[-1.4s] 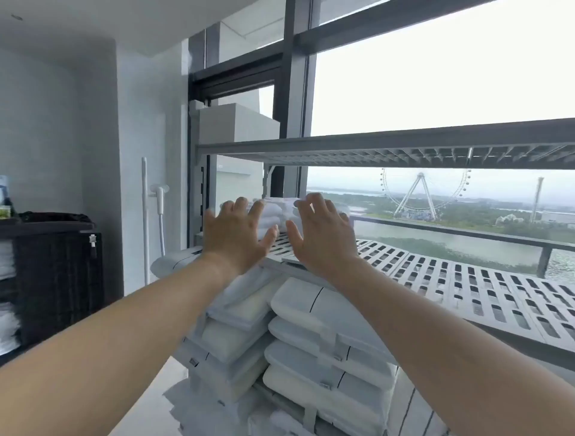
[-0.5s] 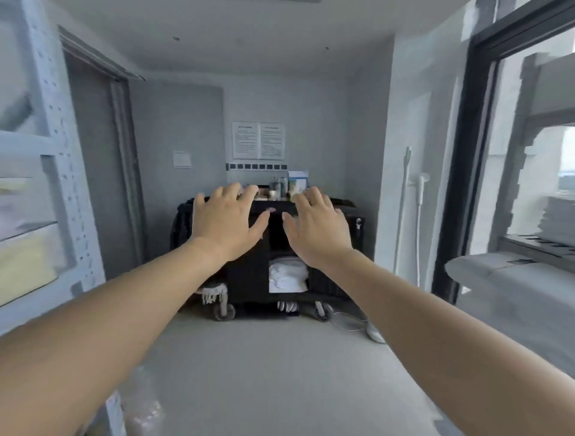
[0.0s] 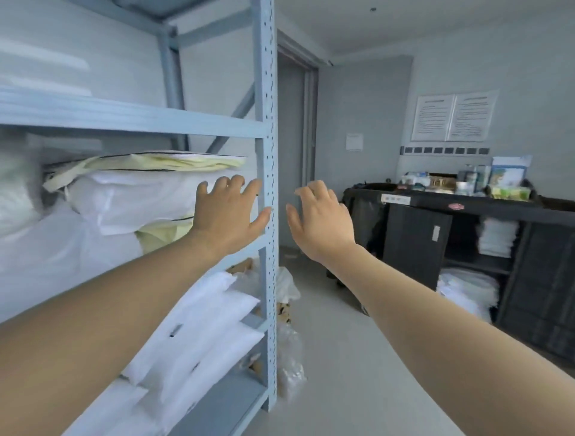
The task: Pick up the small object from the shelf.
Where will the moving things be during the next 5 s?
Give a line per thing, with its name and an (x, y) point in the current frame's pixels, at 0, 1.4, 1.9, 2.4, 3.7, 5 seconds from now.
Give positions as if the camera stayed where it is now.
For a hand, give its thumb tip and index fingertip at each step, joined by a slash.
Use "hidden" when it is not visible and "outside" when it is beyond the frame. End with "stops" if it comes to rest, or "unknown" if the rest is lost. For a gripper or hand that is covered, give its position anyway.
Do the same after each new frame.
left hand: (266, 209)/(254, 185) outside outside outside outside outside
right hand: (290, 204)/(299, 195) outside outside outside outside outside

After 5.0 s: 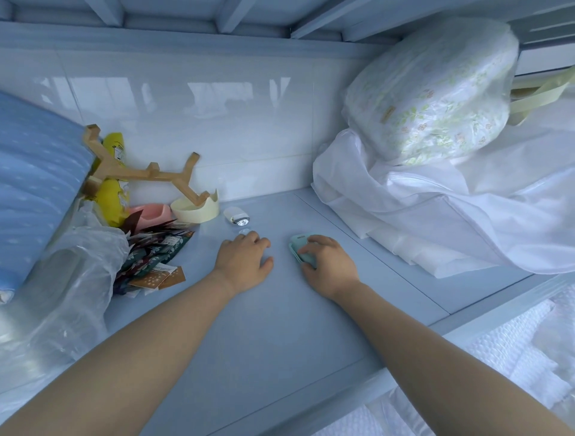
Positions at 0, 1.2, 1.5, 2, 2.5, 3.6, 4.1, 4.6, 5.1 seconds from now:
small white case with metal trim: (236, 216) (236, 216) (244, 220) (248, 245) (266, 268) (284, 273) (319, 269) (437, 277) outside
small teal gadget with strap: (305, 248) (294, 240) (294, 239) (303, 252) (324, 266) (357, 280) (373, 281) (515, 307) outside
left hand: (271, 256)/(267, 243) (261, 231)/(258, 217) (264, 232)/(259, 223) (275, 277)/(273, 253) (274, 289)/(282, 278) (289, 293)/(298, 287) (330, 287)/(333, 266) (459, 313)/(476, 296) outside
right hand: (306, 262)/(299, 251) (296, 248)/(291, 239) (295, 248)/(290, 238) (303, 262)/(301, 249) (312, 288)/(310, 259) (350, 291)/(351, 269) (363, 289)/(364, 267) (505, 316)/(499, 282) outside

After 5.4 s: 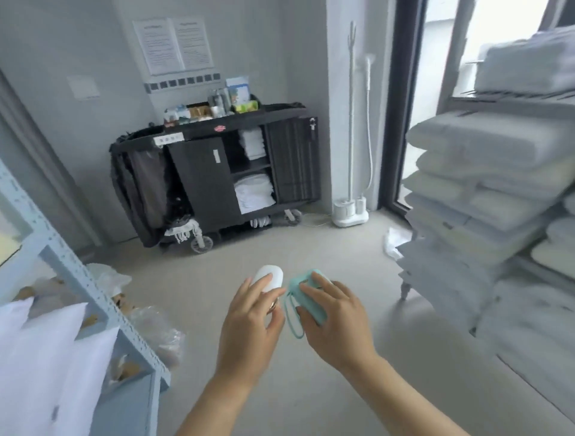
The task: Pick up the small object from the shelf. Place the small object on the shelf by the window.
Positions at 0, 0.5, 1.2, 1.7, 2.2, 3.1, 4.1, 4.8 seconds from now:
small white case with metal trim: (269, 280) (402, 219) outside hidden outside hidden outside outside
small teal gadget with strap: (310, 294) (429, 244) outside outside outside outside outside outside
left hand: (274, 312)/(282, 294) (393, 247)/(402, 238) outside outside outside outside outside outside
right hand: (300, 310)/(300, 291) (421, 250)/(424, 235) outside outside outside outside outside outside

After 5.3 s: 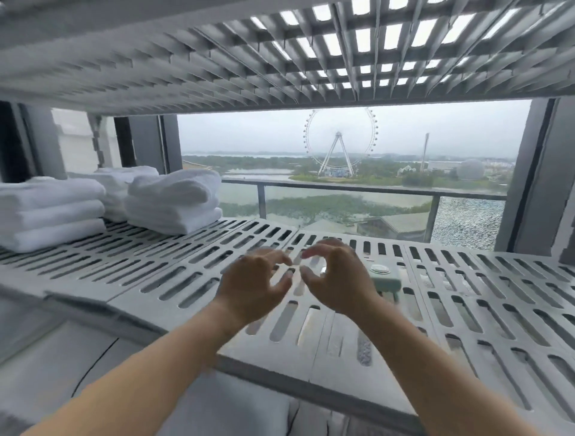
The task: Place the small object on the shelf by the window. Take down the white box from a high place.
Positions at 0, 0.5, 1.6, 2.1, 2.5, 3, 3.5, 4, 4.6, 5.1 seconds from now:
left hand: (291, 269)/(293, 262) (88, 262)/(93, 246) outside outside outside outside outside outside outside outside
right hand: (299, 265)/(298, 255) (100, 271)/(105, 252) outside outside outside outside outside outside outside outside

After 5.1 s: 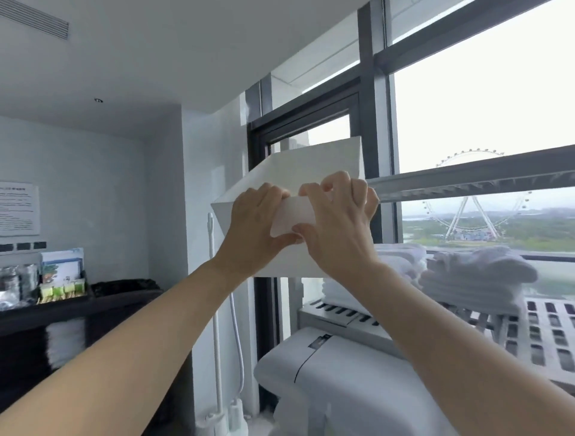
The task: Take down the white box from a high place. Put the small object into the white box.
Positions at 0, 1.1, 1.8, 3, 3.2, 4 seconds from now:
white open cardboard box: (292, 211) outside outside outside outside outside
left hand: (306, 236)/(287, 204) outside outside outside outside outside
right hand: (303, 227)/(306, 194) outside outside outside outside outside

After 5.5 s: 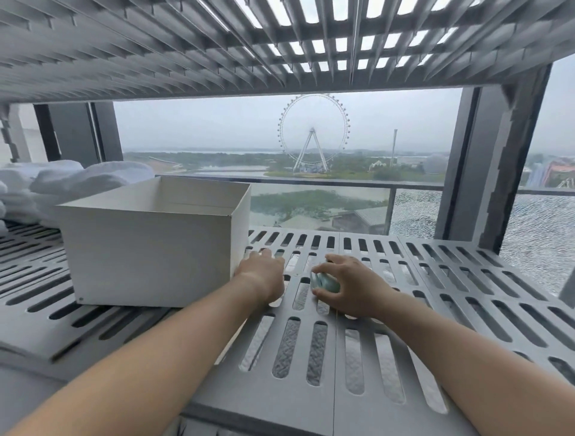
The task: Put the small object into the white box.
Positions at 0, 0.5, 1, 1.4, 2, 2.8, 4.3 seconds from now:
small white case with metal trim: hidden hidden hidden (265, 186) (144, 188) (112, 203) (140, 225)
small teal gadget with strap: (327, 281) (320, 285) (309, 286) (286, 226) (166, 189) (126, 196) (142, 238)
left hand: (276, 272)/(278, 261) (276, 287)/(289, 273) (282, 272)/(303, 255) (249, 198)/(274, 168) (127, 191)/(154, 178) (93, 204)/(118, 195) (124, 215)/(148, 215)
right hand: (312, 289)/(311, 270) (307, 300)/(304, 269) (293, 304)/(297, 269) (280, 239)/(277, 212) (175, 206)/(170, 185) (147, 212)/(140, 195) (146, 251)/(164, 249)

